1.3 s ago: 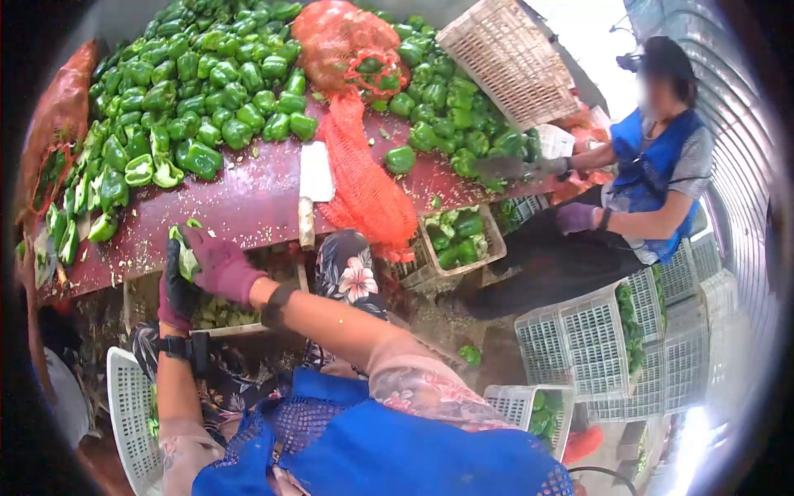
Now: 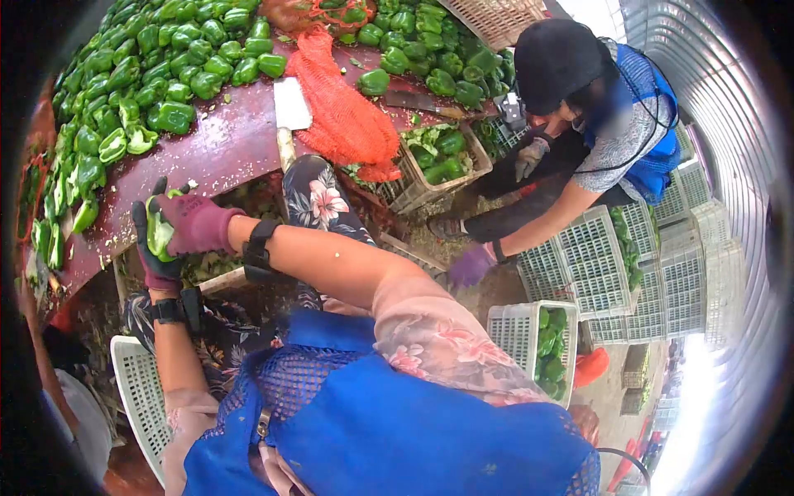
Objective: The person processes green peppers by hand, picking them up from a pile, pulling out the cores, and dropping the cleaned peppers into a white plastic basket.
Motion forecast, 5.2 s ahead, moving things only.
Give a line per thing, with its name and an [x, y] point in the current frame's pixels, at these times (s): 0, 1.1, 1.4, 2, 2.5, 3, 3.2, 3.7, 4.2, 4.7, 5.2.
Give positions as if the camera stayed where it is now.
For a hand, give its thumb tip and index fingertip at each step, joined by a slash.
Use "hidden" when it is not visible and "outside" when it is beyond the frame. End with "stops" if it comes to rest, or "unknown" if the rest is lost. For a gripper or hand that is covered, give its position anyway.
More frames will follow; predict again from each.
green pepper half: [160, 231] [157, 225] [165, 226] [90, 344] hidden hidden hidden hidden hidden hidden hidden
green pepper half: [140, 140] [140, 140] [140, 140] [140, 140] [147, 140] [137, 185] [144, 187] [166, 196] [154, 198] [170, 198] [148, 211]
pale green pepper core: hidden hidden hidden hidden hidden hidden hidden hidden [162, 186] [174, 187] [186, 188]
left hand: [143, 206]/[168, 181] [138, 209]/[144, 187] [156, 212]/[157, 195] [99, 334]/[82, 337] [133, 148]/[140, 123] [133, 155]/[128, 158] [149, 168]/[148, 160] [146, 173]/[148, 163] [142, 177]/[132, 170] [179, 171]/[163, 158] [136, 191]/[134, 181]
right hand: [174, 250]/[161, 207] [161, 224]/[169, 212] [173, 246]/[174, 239] [189, 214]/[172, 189] [183, 150]/[194, 146] [189, 155]/[190, 148] [184, 169]/[177, 147] [182, 202]/[165, 168] [173, 183]/[171, 175] [174, 187]/[175, 183] [174, 185]/[169, 187]

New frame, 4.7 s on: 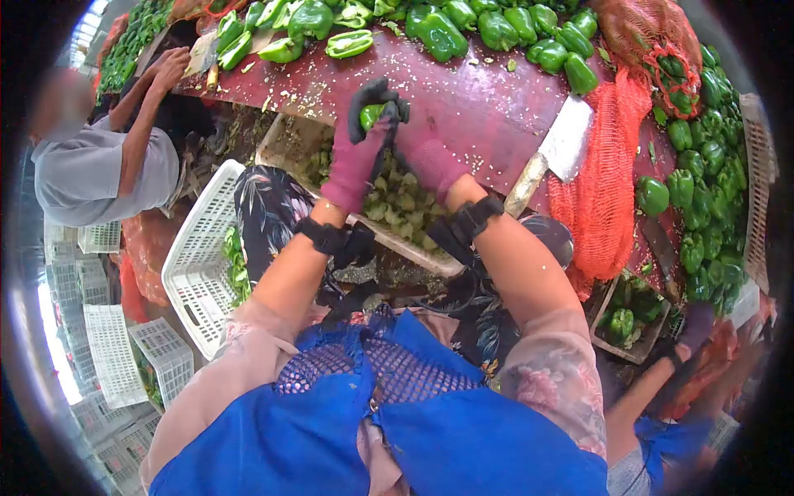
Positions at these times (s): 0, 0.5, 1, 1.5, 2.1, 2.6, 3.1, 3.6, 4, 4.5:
green pepper half: [372, 117] [337, 113] hidden hidden hidden hidden hidden hidden hidden hidden
green pepper half: [349, 43] [349, 43] [349, 43] [349, 43] [401, 109] [403, 116] [391, 110] [381, 112] [212, 141] hidden
pale green pepper core: [374, 124] [386, 139] hidden hidden hidden hidden hidden hidden hidden hidden
left hand: [390, 117]/[382, 84] [325, 93]/[333, 78] [222, 177]/[205, 154] [369, 36]/[370, 17] [421, 76]/[417, 61] [398, 85]/[398, 72] [377, 104]/[376, 90] [367, 103]/[370, 86] [195, 152]/[192, 128] [220, 180]/[231, 160]
right hand: [383, 115]/[389, 108] [373, 128]/[371, 117] [376, 139]/[381, 126] [431, 84]/[444, 73] [439, 101]/[448, 92] [420, 107]/[426, 101] [404, 101]/[421, 83] [396, 126]/[402, 94] [385, 193]/[389, 169] [352, 181]/[350, 163]

